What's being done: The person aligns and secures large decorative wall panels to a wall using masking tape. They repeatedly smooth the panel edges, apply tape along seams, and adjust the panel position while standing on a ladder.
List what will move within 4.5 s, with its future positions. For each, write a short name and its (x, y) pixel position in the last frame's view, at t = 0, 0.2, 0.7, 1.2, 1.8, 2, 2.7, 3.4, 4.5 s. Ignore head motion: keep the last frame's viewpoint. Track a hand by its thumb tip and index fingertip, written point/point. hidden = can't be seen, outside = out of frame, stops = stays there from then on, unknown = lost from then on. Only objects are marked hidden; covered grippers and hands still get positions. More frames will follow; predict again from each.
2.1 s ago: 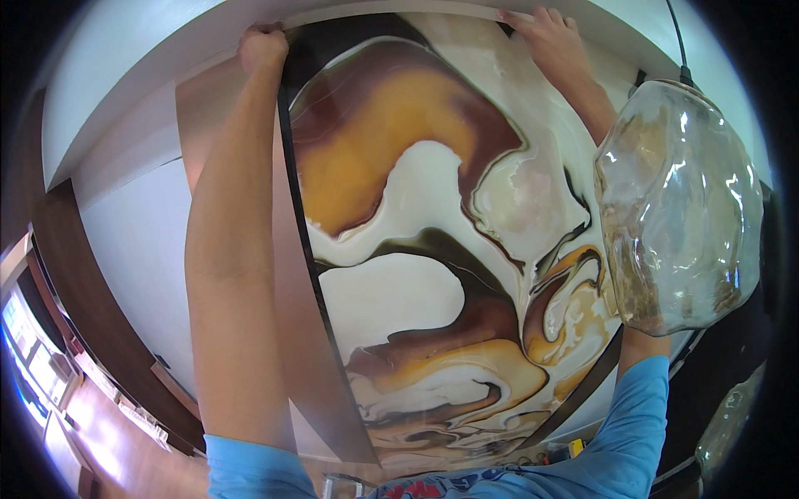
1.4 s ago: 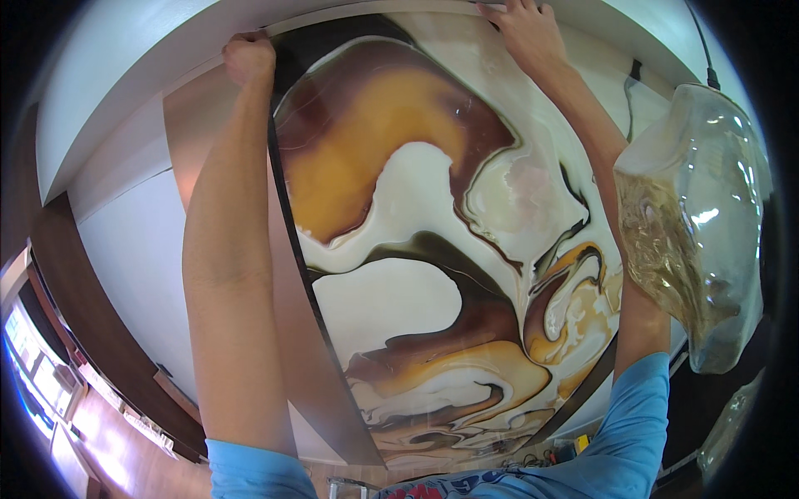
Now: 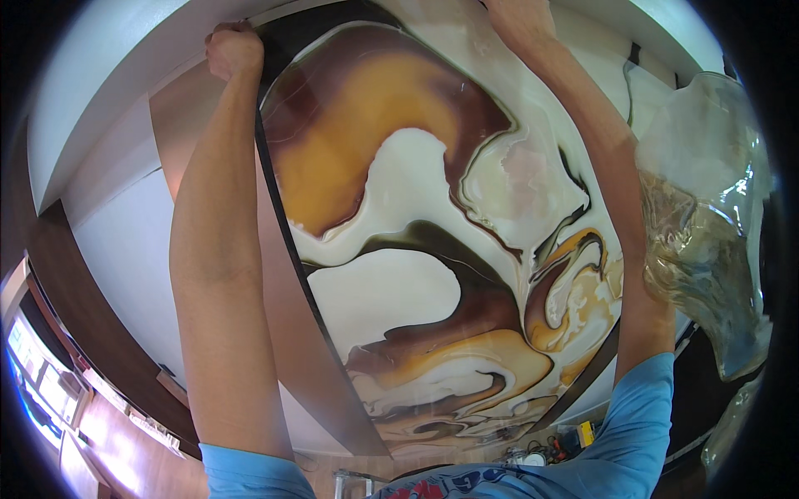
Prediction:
long strip of masking tape: (300, 6) (288, 7) (272, 15) (271, 18) (275, 16) (278, 15) (282, 13) (283, 10) hidden
left hand: (245, 22)/(235, 28) (245, 19)/(235, 24) (245, 17)/(235, 22) (243, 15)/(229, 20) (243, 17)/(233, 24) (246, 17)/(229, 23) (249, 32)/(244, 20) (259, 36)/(249, 18) unknown

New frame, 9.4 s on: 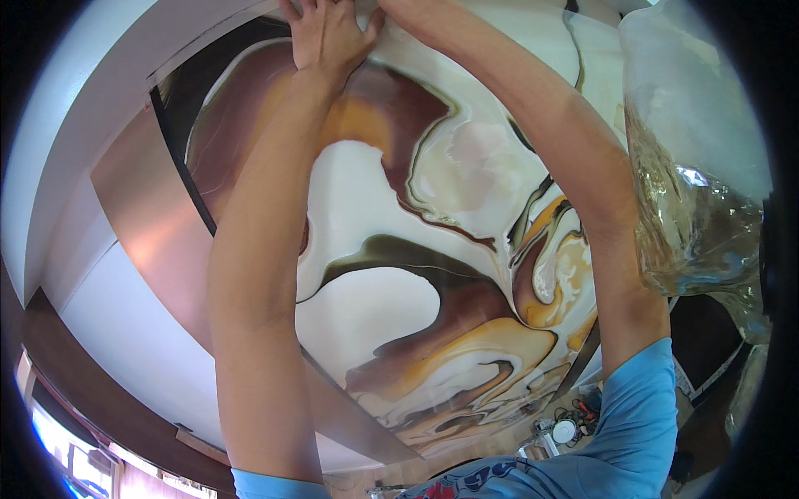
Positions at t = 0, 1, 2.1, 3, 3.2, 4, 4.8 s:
left hand: (379, 10)/outside (380, 8)/outside (403, 5)/outside (403, 8)/outside (403, 10)/outside (403, 8)/outside (428, 11)/outside

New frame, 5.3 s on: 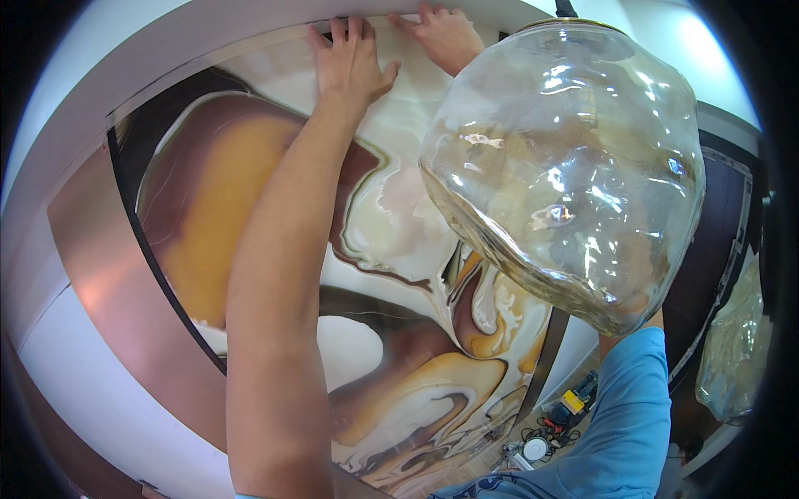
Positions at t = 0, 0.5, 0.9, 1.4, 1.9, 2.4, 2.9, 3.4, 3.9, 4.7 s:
left hand: (392, 63)/(363, 20) (377, 55)/(359, 15) (391, 64)/(360, 21) (390, 66)/(364, 22) (387, 63)/(363, 20) (349, 73)/(318, 23) (213, 113)/(171, 73) (185, 119)/(137, 98) (378, 71)/(353, 25) (415, 53)/(385, 10)
right hand: (420, 28)/(398, 9) (424, 29)/(400, 10) (424, 30)/(397, 9) (421, 28)/(397, 8) (421, 30)/(398, 9) (428, 34)/(406, 13) (429, 35)/(407, 15) (427, 34)/(406, 12) (425, 33)/(404, 10) (436, 36)/(417, 10)

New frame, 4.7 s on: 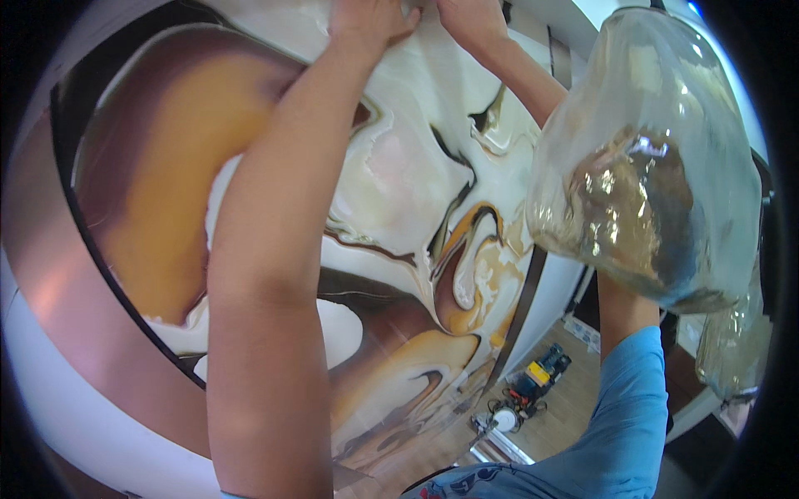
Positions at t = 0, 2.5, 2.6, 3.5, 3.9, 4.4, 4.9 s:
right hand: outside outside outside (546, 496)/(558, 492) (552, 489)/(563, 483) (540, 470)/(548, 462) (543, 473)/(548, 468)

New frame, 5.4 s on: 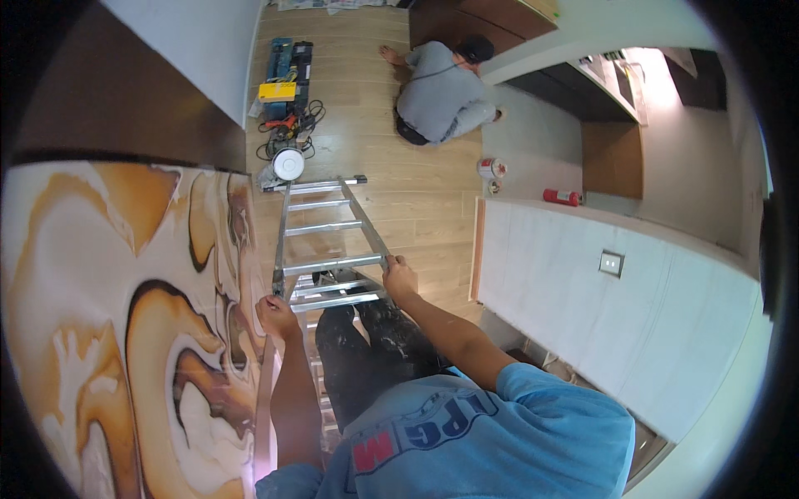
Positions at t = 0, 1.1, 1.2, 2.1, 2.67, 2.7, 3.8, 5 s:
left hand: (270, 297)/(271, 299) (288, 281)/(280, 284) (287, 281)/(280, 283) (286, 285)/(279, 286) (289, 286)/(277, 281) (289, 286)/(277, 282) (220, 337)/(217, 335) unknown
right hand: (388, 271)/(390, 260) (390, 270)/(392, 259) (389, 270)/(391, 260) (283, 274)/(282, 262) (309, 198)/(309, 191) (313, 193)/(313, 187) unknown

